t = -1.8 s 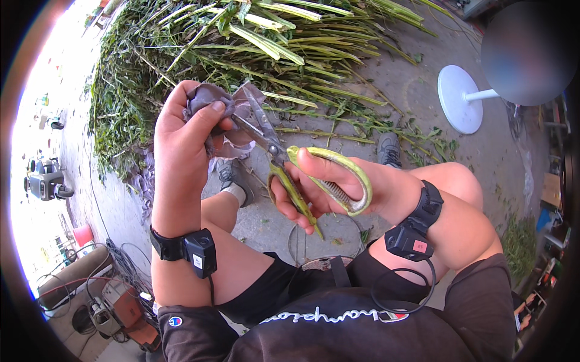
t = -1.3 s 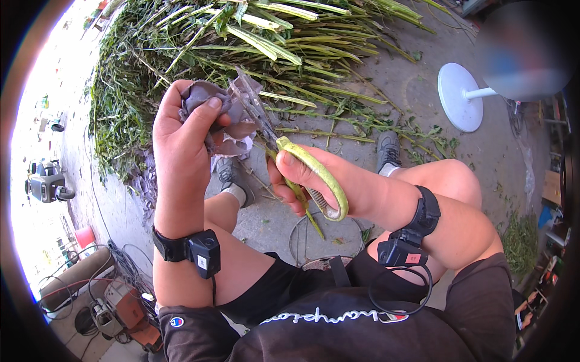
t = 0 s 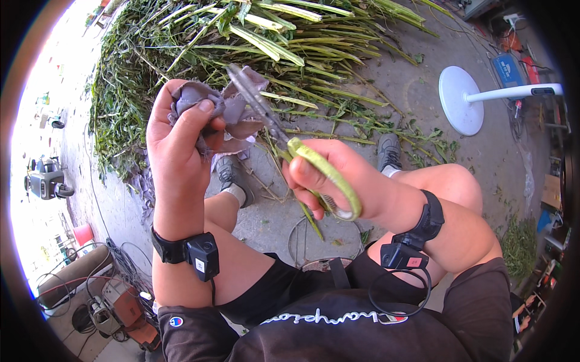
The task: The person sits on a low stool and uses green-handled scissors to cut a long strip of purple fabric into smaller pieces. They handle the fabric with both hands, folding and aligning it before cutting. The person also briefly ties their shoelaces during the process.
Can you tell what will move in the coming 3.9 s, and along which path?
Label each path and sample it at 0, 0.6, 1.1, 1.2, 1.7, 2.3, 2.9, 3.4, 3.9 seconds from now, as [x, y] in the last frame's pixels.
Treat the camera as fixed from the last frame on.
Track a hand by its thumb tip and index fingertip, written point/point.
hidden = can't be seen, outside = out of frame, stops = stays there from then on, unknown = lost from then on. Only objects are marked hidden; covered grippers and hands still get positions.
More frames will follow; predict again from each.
green-handled scissors: [290, 148] [339, 81] [397, 49] [399, 44] [365, 93] [393, 78] [438, 49] [492, 86] [508, 101]
long purple fabric strip: [218, 108] [277, 124] [289, 106] [279, 100] [202, 111] [200, 118] [204, 111] [205, 107] [223, 120]
left hand: [203, 101]/[200, 85] [284, 117]/[286, 110] [250, 121]/[247, 113] [237, 121]/[233, 114] [107, 112]/[109, 108] [91, 151]/[93, 151] [90, 151]/[95, 153] [97, 150]/[101, 153] [108, 188]/[102, 180]
right hand: [286, 165]/[295, 187] [303, 125]/[310, 108] [374, 74]/[371, 57] [377, 74]/[372, 55] [379, 146]/[362, 121] [395, 119]/[393, 99] [426, 64]/[429, 59] [484, 67]/[490, 77] [503, 82]/[506, 96]

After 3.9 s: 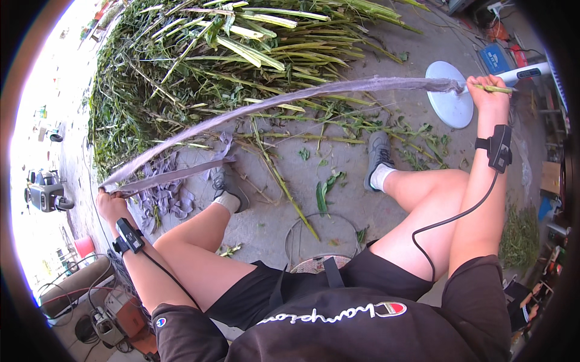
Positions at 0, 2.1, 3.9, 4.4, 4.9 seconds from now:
green-handled scissors: [495, 89] [228, 94] [408, 57] [257, 158] [240, 172]
long purple fabric strip: [217, 120] [98, 216] hidden hidden hidden
right hand: [488, 71]/[493, 84] [222, 145]/[219, 131] [392, 66]/[397, 69] [260, 166]/[264, 156] [243, 182]/[245, 173]

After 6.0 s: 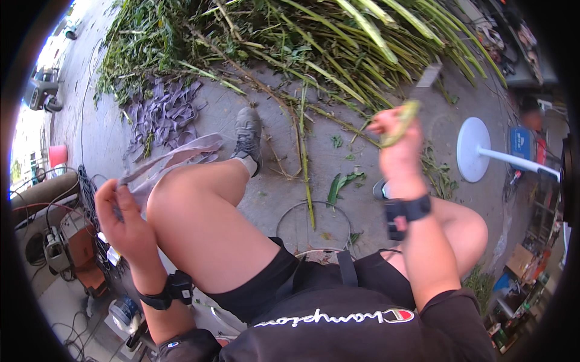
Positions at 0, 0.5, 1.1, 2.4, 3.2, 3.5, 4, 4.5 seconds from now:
green-handled scissors: [411, 109] [263, 140] [278, 121] [439, 100] [543, 281] hidden [554, 246] hidden
long purple fabric strip: [168, 161] [166, 196] [170, 183] [180, 155] [176, 146] [180, 143] [211, 143] [211, 143]
thin purple thread: hidden hidden [255, 139] [317, 138] hidden hidden hidden [466, 217]
left hand: [115, 186]/[118, 180] [112, 189]/[115, 188] [116, 182]/[120, 180] [124, 168]/[131, 171] [129, 165]/[130, 167] [133, 164]/[130, 159] [203, 179]/[198, 137] [424, 201]/[407, 212]
right hand: [385, 117]/[393, 114] [258, 154]/[270, 143] [268, 138]/[273, 131] [458, 121]/[444, 108] unknown

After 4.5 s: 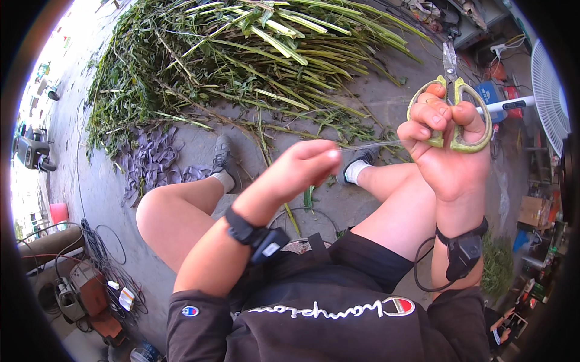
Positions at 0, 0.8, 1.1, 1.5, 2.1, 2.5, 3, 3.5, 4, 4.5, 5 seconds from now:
green-handled scissors: [450, 95] [332, 157] [314, 180] stops
thin purple thread: [370, 146] hidden hidden hidden [185, 164] [128, 210] [133, 199] [133, 207] [135, 168] [135, 213] [128, 181]
left hand: [339, 153]/[332, 169] [138, 82]/[149, 100] [175, 71]/[183, 90] [92, 100]/[102, 134] [82, 185]/[91, 191] [115, 191]/[127, 203] [113, 194]/[128, 205] [112, 192]/[127, 205] [112, 196]/[126, 207] [112, 192]/[126, 201] [113, 190]/[127, 204]
right hand: [461, 108]/[440, 90] [334, 164]/[339, 162] [318, 178]/[322, 173] [195, 179]/[182, 167] [253, 151]/[257, 150] [236, 167]/[236, 163] [217, 140]/[220, 145] [225, 165]/[227, 167] [219, 105]/[217, 107] [237, 191]/[239, 186] [236, 204]/[237, 204]

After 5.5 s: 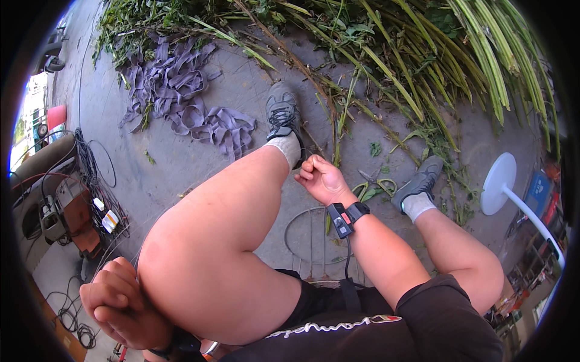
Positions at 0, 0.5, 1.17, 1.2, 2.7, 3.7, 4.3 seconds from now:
thin purple thread: [107, 247] [109, 247] [312, 315] outside hidden hidden hidden
left hand: [96, 317]/[122, 300] [95, 303]/[124, 299] [71, 309]/[90, 290] [55, 309]/[72, 293] [271, 147]/[271, 150] [274, 150]/[273, 141] [273, 152]/[270, 153]
right hand: [311, 159]/[312, 166] [291, 235]/[294, 238] [536, 178]/[534, 190] [562, 195]/[556, 205] [304, 143]/[305, 141] [300, 143]/[302, 136] [296, 143]/[294, 139]

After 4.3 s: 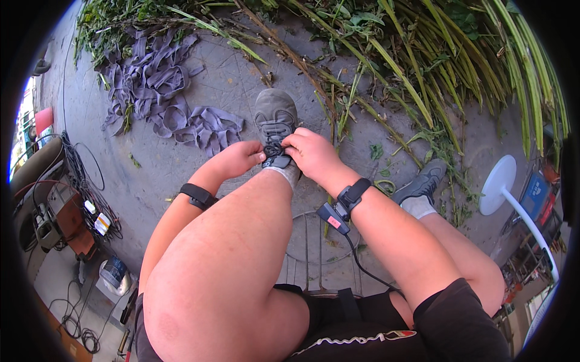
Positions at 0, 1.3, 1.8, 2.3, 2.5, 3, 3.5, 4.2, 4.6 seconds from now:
thin purple thread: hidden [296, 18] hidden hidden hidden [515, 333] hidden hidden [510, 309]
right hand: [290, 149]/[288, 145] [390, 49]/[362, 56] unknown

